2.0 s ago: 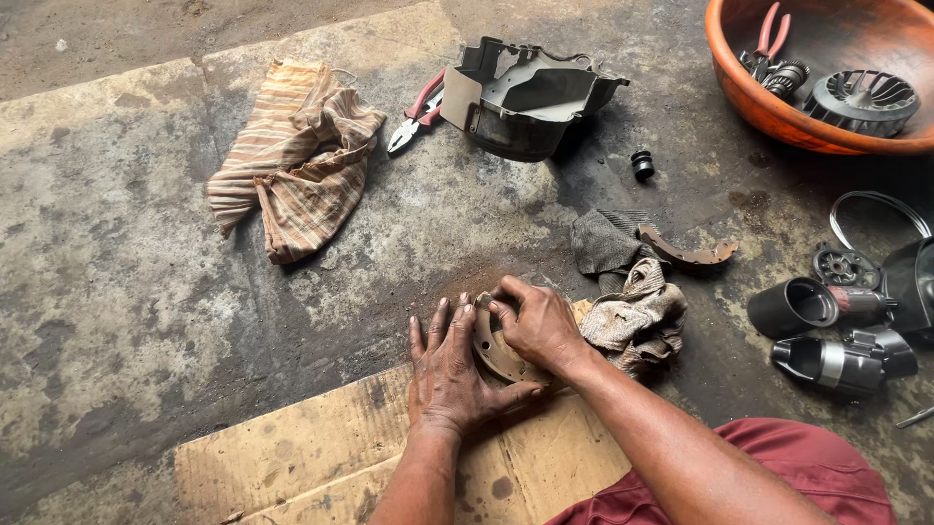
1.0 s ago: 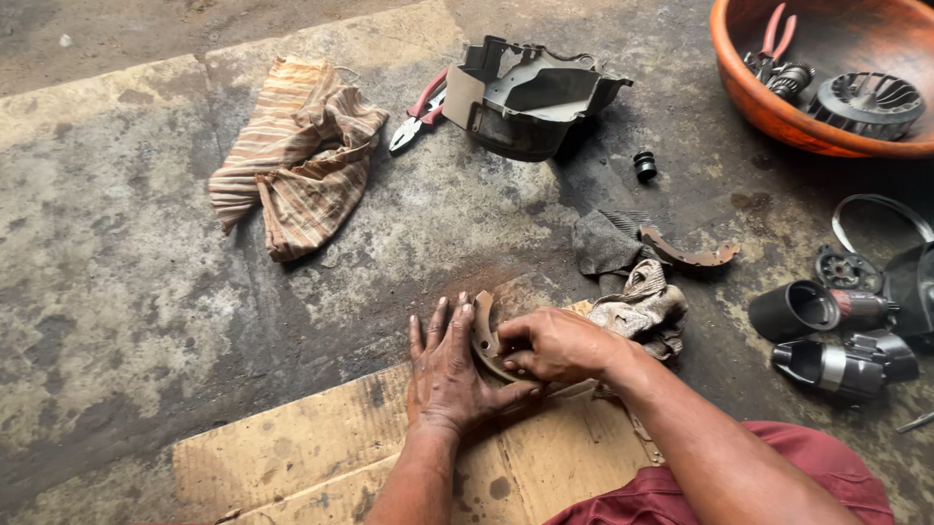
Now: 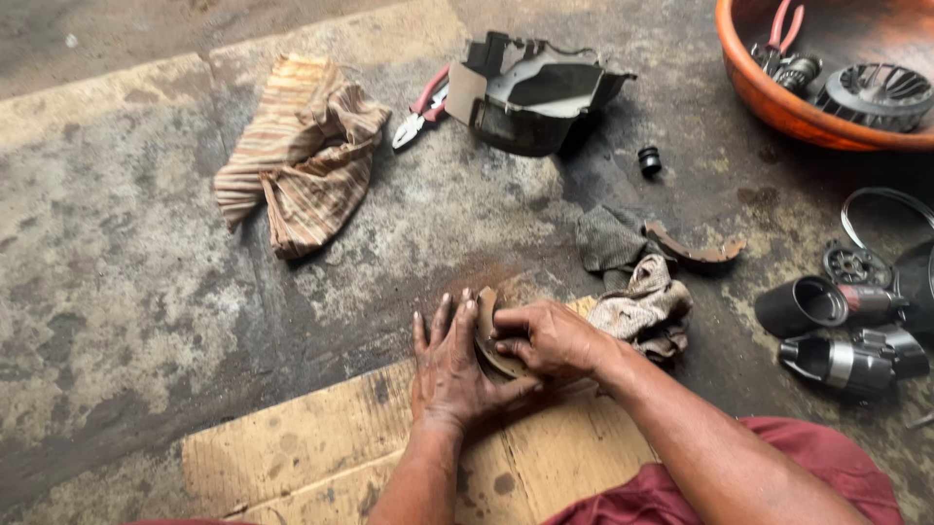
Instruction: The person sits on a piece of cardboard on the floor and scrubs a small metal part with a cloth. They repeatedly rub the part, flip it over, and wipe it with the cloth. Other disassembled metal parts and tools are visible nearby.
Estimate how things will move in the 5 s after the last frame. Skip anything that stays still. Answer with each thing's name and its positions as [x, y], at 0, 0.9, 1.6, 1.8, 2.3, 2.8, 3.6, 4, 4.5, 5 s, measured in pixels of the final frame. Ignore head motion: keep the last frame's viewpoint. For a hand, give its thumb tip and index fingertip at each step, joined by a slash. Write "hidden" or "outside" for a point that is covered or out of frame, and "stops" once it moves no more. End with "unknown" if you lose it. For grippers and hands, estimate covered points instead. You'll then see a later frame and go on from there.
rusty curved brake shoe: [490, 347] [491, 344] [491, 342] [477, 345] [475, 318] [475, 318] [475, 318] [457, 320] stops
grey checked rag: [644, 309] [644, 309] [644, 309] [626, 341] [545, 284] [718, 250] [605, 247] [614, 306] stops
small flat metal scraper: hidden [541, 312] [519, 339] hidden hidden hidden hidden [385, 299] [455, 307] [522, 316]
left hand: [541, 387]/[475, 294] [533, 387]/[470, 295] [498, 363]/[483, 316] [460, 329]/[459, 322] [518, 239]/[515, 200] [733, 281]/[695, 231] [626, 299]/[614, 294] [403, 288]/[391, 288] [457, 369]/[437, 280] [499, 379]/[454, 297]
right hand: [494, 350]/[493, 335] [547, 322]/[556, 317] [507, 307]/[503, 324] [603, 334]/[637, 270] [554, 276]/[537, 253] [745, 174]/[743, 163] [602, 216]/[613, 202] [467, 359]/[495, 326] [452, 372]/[474, 358] [521, 325]/[509, 299]

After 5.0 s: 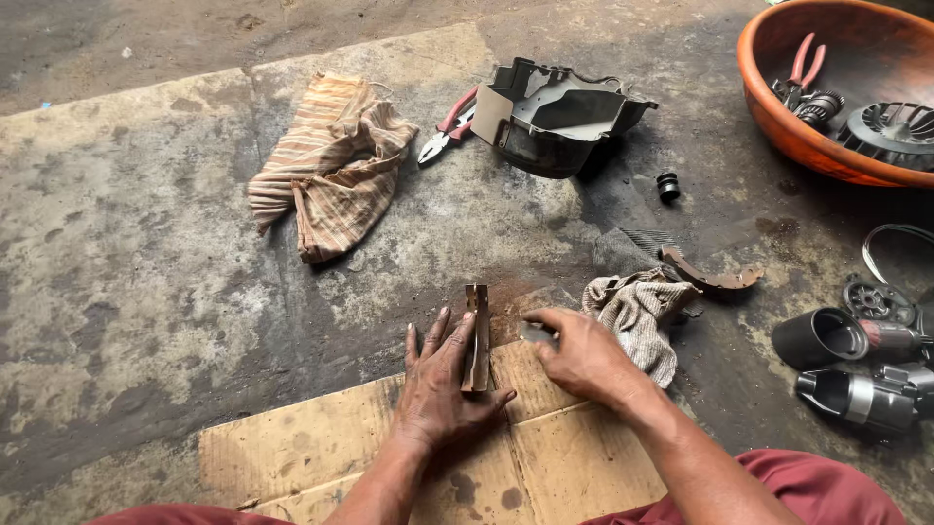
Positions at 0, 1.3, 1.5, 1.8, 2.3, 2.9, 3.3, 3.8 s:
small flat metal scraper: [537, 334] [495, 353] [494, 354] [497, 349] [495, 348] [493, 357] [491, 363] [490, 370]
left hand: [510, 395]/[471, 311] [489, 376]/[478, 314] [487, 376]/[480, 317] [492, 375]/[480, 311] [491, 378]/[480, 314] [494, 391]/[478, 317] [490, 379]/[480, 315] [494, 380]/[478, 317]
right hand: [535, 343]/[524, 317] [499, 353]/[505, 351] [496, 350]/[499, 350] [515, 349]/[494, 330] [495, 346]/[495, 336] [498, 352]/[499, 361] [492, 366]/[494, 352] [489, 369]/[486, 351]

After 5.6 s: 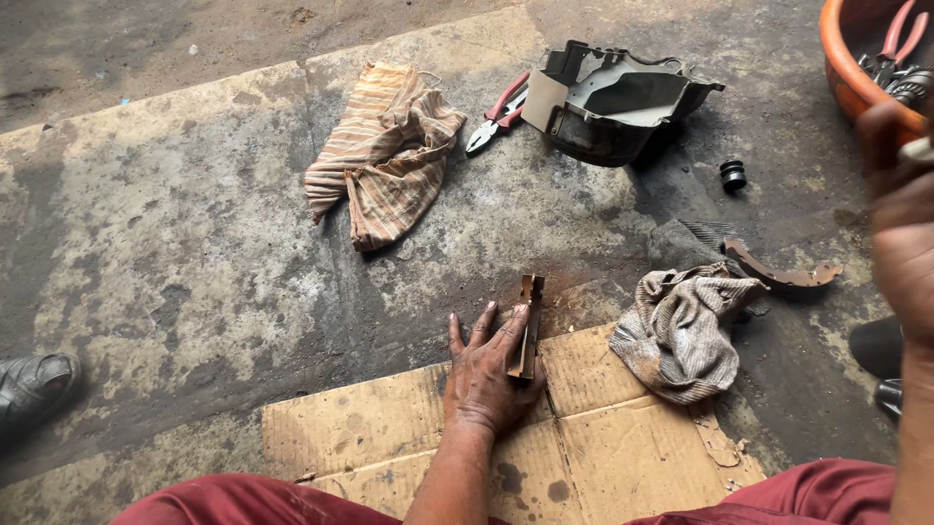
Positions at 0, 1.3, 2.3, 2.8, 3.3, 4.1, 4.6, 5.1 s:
small flat metal scraper: hidden [742, 192] [561, 312] [540, 331] [540, 329] hidden hidden hidden

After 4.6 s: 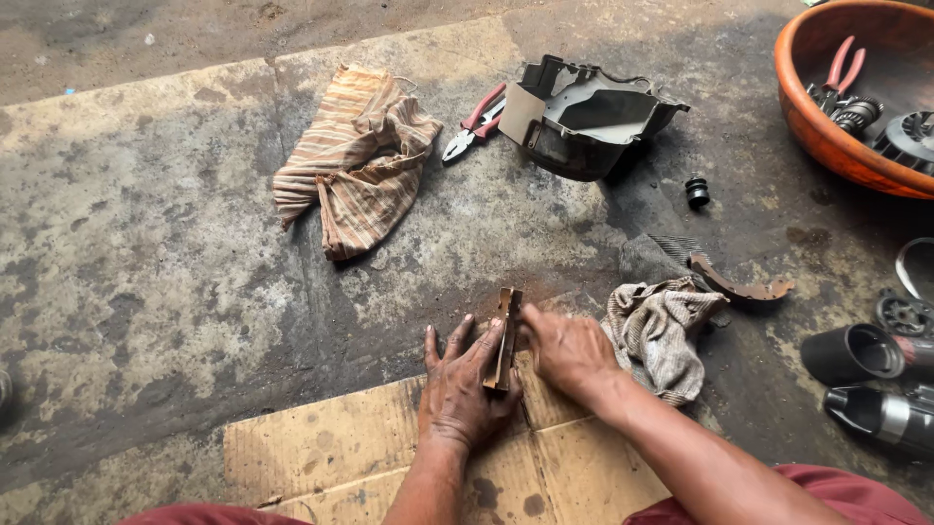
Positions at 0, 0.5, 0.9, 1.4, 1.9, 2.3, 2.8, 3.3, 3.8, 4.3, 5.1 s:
small flat metal scraper: hidden hidden [519, 338] [529, 321] [512, 368] [519, 348] [510, 373] [519, 349] [517, 367] [517, 374] [512, 374]
left hand: [510, 375]/[503, 317] [514, 380]/[501, 318] [509, 373]/[500, 315] [511, 373]/[500, 315] [515, 394]/[503, 314] [513, 381]/[502, 315] [511, 381]/[500, 315] [512, 381]/[501, 313] [509, 391]/[504, 314] [514, 386]/[503, 315] [515, 378]/[505, 313]
right hand: [538, 323]/[532, 327] [531, 326]/[532, 313] [525, 342]/[519, 327] [539, 330]/[533, 312] [519, 362]/[522, 363] [509, 353]/[514, 352] [515, 365]/[516, 364] [526, 352]/[530, 348] [514, 361]/[517, 354] [523, 361]/[524, 353] [523, 350]/[524, 338]

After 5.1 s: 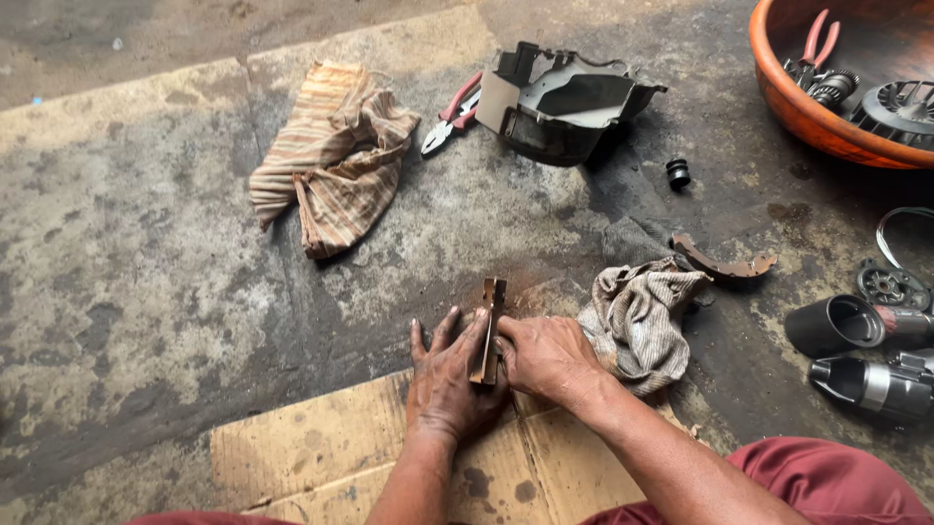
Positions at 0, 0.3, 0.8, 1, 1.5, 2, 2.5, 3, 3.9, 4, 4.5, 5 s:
small flat metal scraper: [494, 367] [492, 367] hidden hidden hidden [497, 365] hidden hidden [497, 344] stops
left hand: [497, 371]/[484, 307] [495, 378]/[484, 305] [503, 387]/[485, 309] [500, 390]/[485, 309] [497, 375]/[482, 307] stops
right hand: [504, 343]/[506, 331] [497, 353]/[495, 346] [493, 356]/[497, 355] [499, 351]/[501, 347] [515, 352]/[515, 358] [502, 350]/[502, 344] [511, 355]/[508, 342] [498, 354]/[502, 345] [505, 352]/[509, 357] [497, 361]/[502, 358] [505, 353]/[502, 344] [502, 355]/[505, 349]

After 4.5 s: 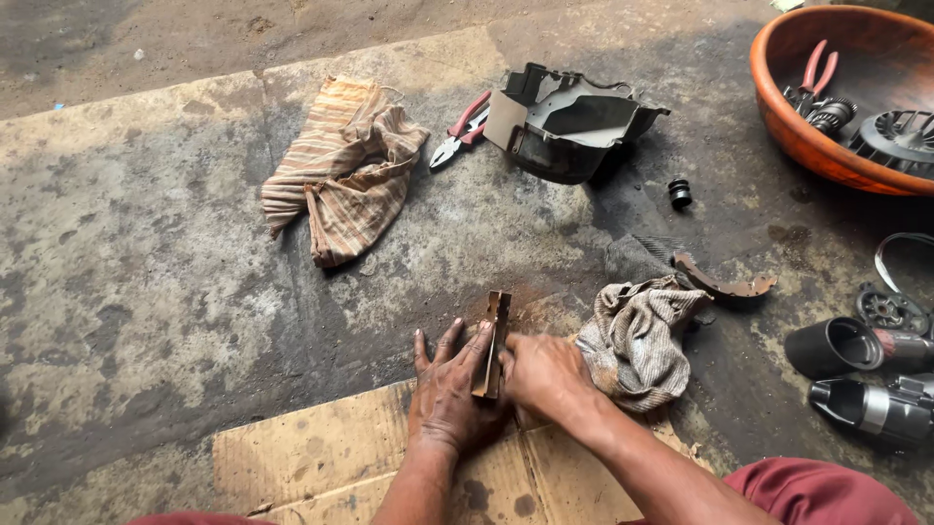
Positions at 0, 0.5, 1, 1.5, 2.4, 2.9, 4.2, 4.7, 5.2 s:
small flat metal scraper: [506, 352] [507, 353] [506, 357] [503, 373] [502, 368] [505, 366] hidden hidden [498, 350]

